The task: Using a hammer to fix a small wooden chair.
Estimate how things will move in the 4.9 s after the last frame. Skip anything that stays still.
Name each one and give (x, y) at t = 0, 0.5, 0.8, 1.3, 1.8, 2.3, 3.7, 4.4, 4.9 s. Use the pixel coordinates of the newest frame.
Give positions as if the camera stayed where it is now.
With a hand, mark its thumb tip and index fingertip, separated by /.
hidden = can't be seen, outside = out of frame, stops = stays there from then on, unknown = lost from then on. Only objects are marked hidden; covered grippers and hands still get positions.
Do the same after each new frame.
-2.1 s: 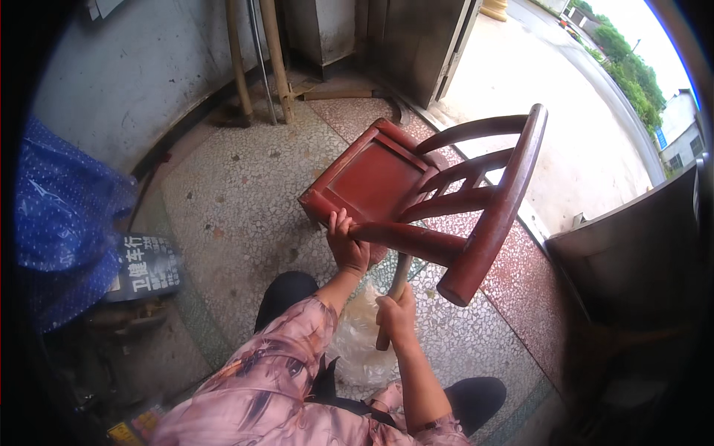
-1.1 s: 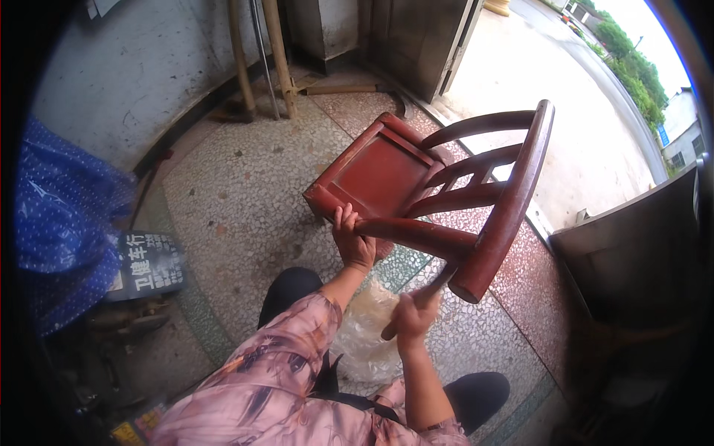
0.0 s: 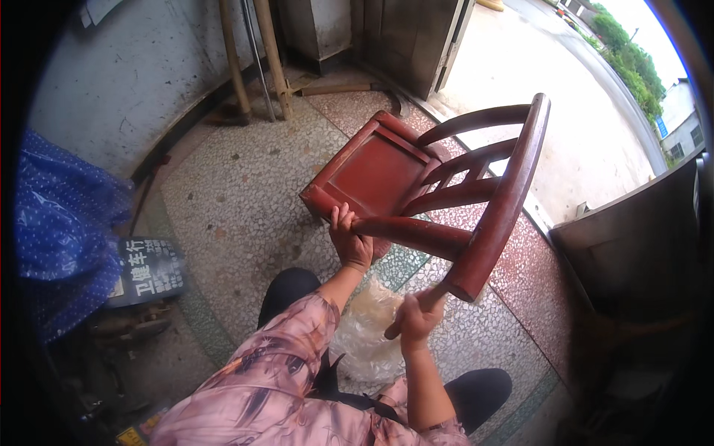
claw hammer with wooden handle: (435, 293) (434, 295) (405, 279) (400, 278) (398, 276) (422, 285) (423, 287) (447, 300) (437, 292)
right hand: (403, 298)/(414, 293) (404, 295)/(412, 296) (387, 297)/(394, 291) (383, 294)/(390, 292) (391, 292)/(396, 289) (399, 293)/(403, 295) (400, 301)/(411, 297) (419, 294)/(428, 297) (409, 297)/(420, 298)

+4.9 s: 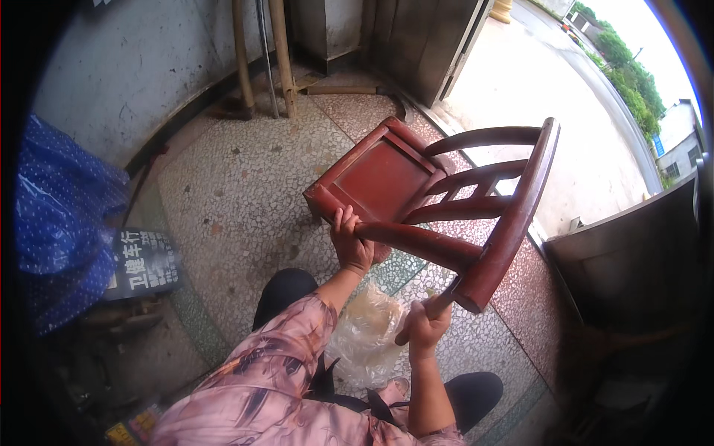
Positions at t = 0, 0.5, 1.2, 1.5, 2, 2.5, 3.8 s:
claw hammer with wooden handle: (442, 301) (429, 294) (459, 310) (417, 281) (409, 279) (403, 276) (415, 321)
right hand: (415, 304)/(425, 306) (405, 307)/(412, 307) (423, 300)/(430, 302) (400, 299)/(407, 294) (394, 302)/(401, 296) (394, 297)/(399, 293) (398, 328)/(407, 326)

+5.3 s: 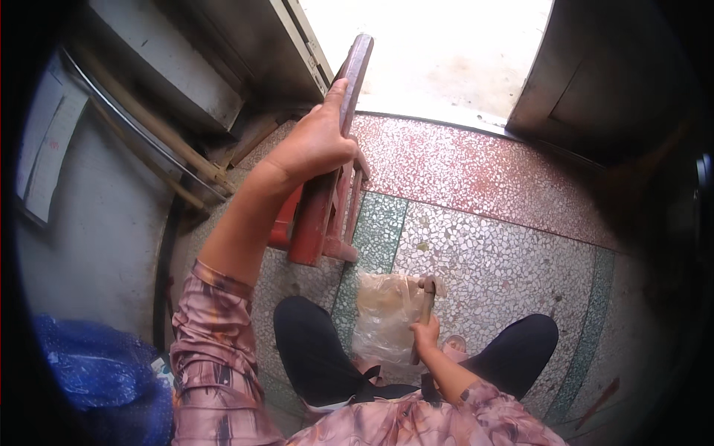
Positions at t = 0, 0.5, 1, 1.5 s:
small red wooden chair: (326, 195) (318, 191) (307, 197) (314, 207)
claw hammer with wooden handle: (425, 312) (422, 310) (422, 292) (481, 294)
clear plastic bag: (387, 318) (383, 317) (386, 318) (438, 322)
left hand: (349, 147)/(338, 86) (319, 165)/(321, 91) (265, 231)/(276, 143) (267, 286)/(267, 252)
right hand: (411, 326)/(422, 315) (405, 322)/(406, 319) (402, 305)/(408, 299) (463, 314)/(468, 306)

